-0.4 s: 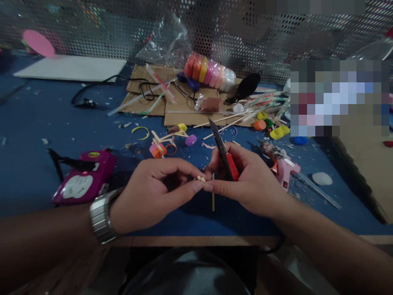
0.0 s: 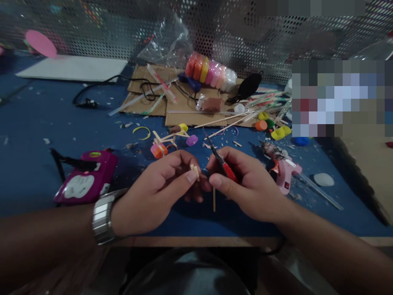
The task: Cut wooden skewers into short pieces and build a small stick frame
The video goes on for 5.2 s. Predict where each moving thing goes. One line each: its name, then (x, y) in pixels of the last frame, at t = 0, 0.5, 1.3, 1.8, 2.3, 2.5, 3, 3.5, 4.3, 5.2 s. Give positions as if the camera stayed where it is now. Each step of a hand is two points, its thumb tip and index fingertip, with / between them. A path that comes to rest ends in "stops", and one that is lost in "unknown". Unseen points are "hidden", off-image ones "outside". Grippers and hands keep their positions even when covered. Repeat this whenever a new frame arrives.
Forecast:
short wooden crosspiece: (195, 170) (192, 156) (194, 159) (194, 159) (191, 157) (191, 157) (189, 154) (189, 156) (191, 156) (201, 176)
short wooden crosspiece: (193, 169) (189, 155) (191, 160) (191, 159) (188, 156) (189, 157) (186, 156) (186, 155) (188, 158) (204, 179)
left hand: (203, 168)/(199, 178) (195, 159)/(192, 164) (201, 162)/(195, 167) (200, 162)/(193, 169) (198, 156)/(191, 169) (201, 159)/(192, 171) (199, 159)/(192, 171) (196, 157)/(187, 173) (200, 159)/(191, 168) (211, 176)/(199, 189)
right hand: (204, 180)/(210, 172) (217, 181)/(214, 181) (215, 181)/(214, 181) (211, 183)/(212, 171) (219, 171)/(220, 169) (213, 180)/(214, 176) (210, 175)/(215, 167) (208, 183)/(213, 175) (210, 181)/(214, 171) (203, 184)/(206, 174)

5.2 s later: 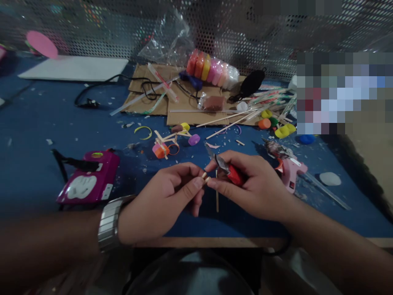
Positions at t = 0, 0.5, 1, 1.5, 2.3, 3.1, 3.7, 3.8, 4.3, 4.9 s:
red utility knife: (233, 175) (234, 178) (235, 179) (236, 179) (237, 178) (239, 176) (239, 158) (240, 158) (237, 169) (232, 185)
short wooden crosspiece: (204, 176) (208, 179) (210, 182) (210, 182) (208, 178) (210, 177) (225, 160) stops
short wooden crosspiece: (207, 179) (208, 181) (208, 183) (208, 184) (208, 180) (206, 179) (203, 180) (203, 180) (204, 182) (212, 190)
left hand: (215, 176)/(202, 189) (214, 181)/(206, 194) (215, 189)/(206, 192) (217, 190)/(211, 189) (214, 185)/(200, 185) (213, 185)/(201, 185) (205, 187)/(204, 181) (204, 188)/(203, 182) (207, 186)/(205, 185) (210, 190)/(207, 196)
right hand: (206, 184)/(209, 173) (207, 187)/(213, 181) (211, 186)/(212, 182) (212, 185)/(213, 184) (210, 185)/(214, 179) (213, 184)/(219, 182) (229, 159)/(238, 163) (230, 159)/(238, 162) (217, 174)/(225, 173) (215, 192)/(214, 191)

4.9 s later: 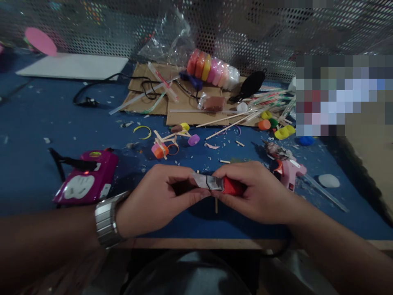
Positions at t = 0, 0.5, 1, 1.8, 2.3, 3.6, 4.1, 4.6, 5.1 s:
red utility knife: (232, 186) (239, 164) (238, 156) (231, 160) (221, 176) (220, 172) (220, 173) (220, 172) (232, 169)
short wooden crosspiece: (225, 161) (225, 158) (224, 155) hidden hidden (206, 176) stops
short wooden crosspiece: (211, 191) (224, 166) (225, 159) hidden hidden (205, 179) stops
left hand: (209, 191)/(206, 197) (200, 191)/(205, 168) (194, 183)/(194, 179) (198, 182)/(198, 178) (196, 186)/(187, 193) (201, 185)/(197, 184) (201, 185)/(196, 183) (202, 186)/(197, 184) (203, 187)/(199, 183)
right hand: (214, 193)/(213, 192) (227, 166)/(237, 170) (227, 159)/(238, 161) (225, 163)/(230, 165) (214, 182)/(214, 183) (210, 176)/(218, 180) (210, 178)/(216, 180) (210, 178)/(217, 180) (224, 175)/(218, 170)

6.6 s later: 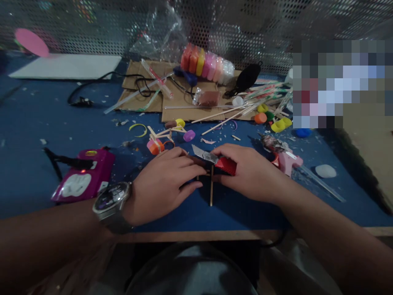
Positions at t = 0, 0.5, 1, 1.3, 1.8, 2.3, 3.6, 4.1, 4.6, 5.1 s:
left hand: (201, 182)/(207, 176) (202, 185)/(207, 182) (203, 186)/(207, 183) (193, 179)/(197, 175) (193, 176)/(196, 175) (196, 176)/(203, 176) (196, 176)/(203, 175) (196, 176)/(204, 173) (196, 176)/(201, 177) (196, 176)/(204, 173)
right hand: (214, 175)/(207, 161) (215, 174)/(206, 161) (215, 174)/(206, 163) (214, 174)/(206, 164) (213, 175)/(205, 165) stops

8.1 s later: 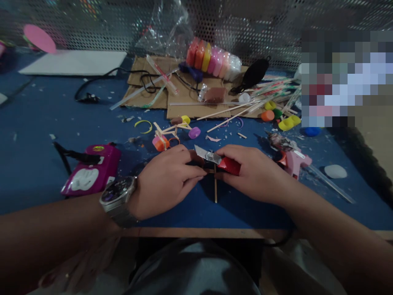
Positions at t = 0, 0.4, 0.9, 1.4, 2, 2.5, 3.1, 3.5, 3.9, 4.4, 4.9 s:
red utility knife: (230, 165) (229, 165) (228, 165) (229, 166) (230, 165) (230, 165) (230, 166) (237, 160) (258, 164) (258, 176) (253, 185)
left hand: (202, 174)/(208, 176) (202, 174)/(207, 177) (202, 174)/(207, 177) (202, 174)/(206, 177) (202, 174)/(207, 176) (202, 173)/(208, 175) (200, 174)/(197, 175) (199, 174)/(198, 176) (200, 173)/(197, 177) (201, 173)/(198, 177) (199, 175)/(200, 179)
right hand: (218, 172)/(211, 164) (218, 172)/(212, 165) (218, 172)/(211, 165) (221, 173)/(210, 165) (221, 174)/(211, 164) (220, 173)/(210, 164) (222, 173)/(210, 162) (222, 170)/(215, 155) (247, 167)/(231, 164) (252, 182)/(229, 173) (250, 188)/(225, 182)

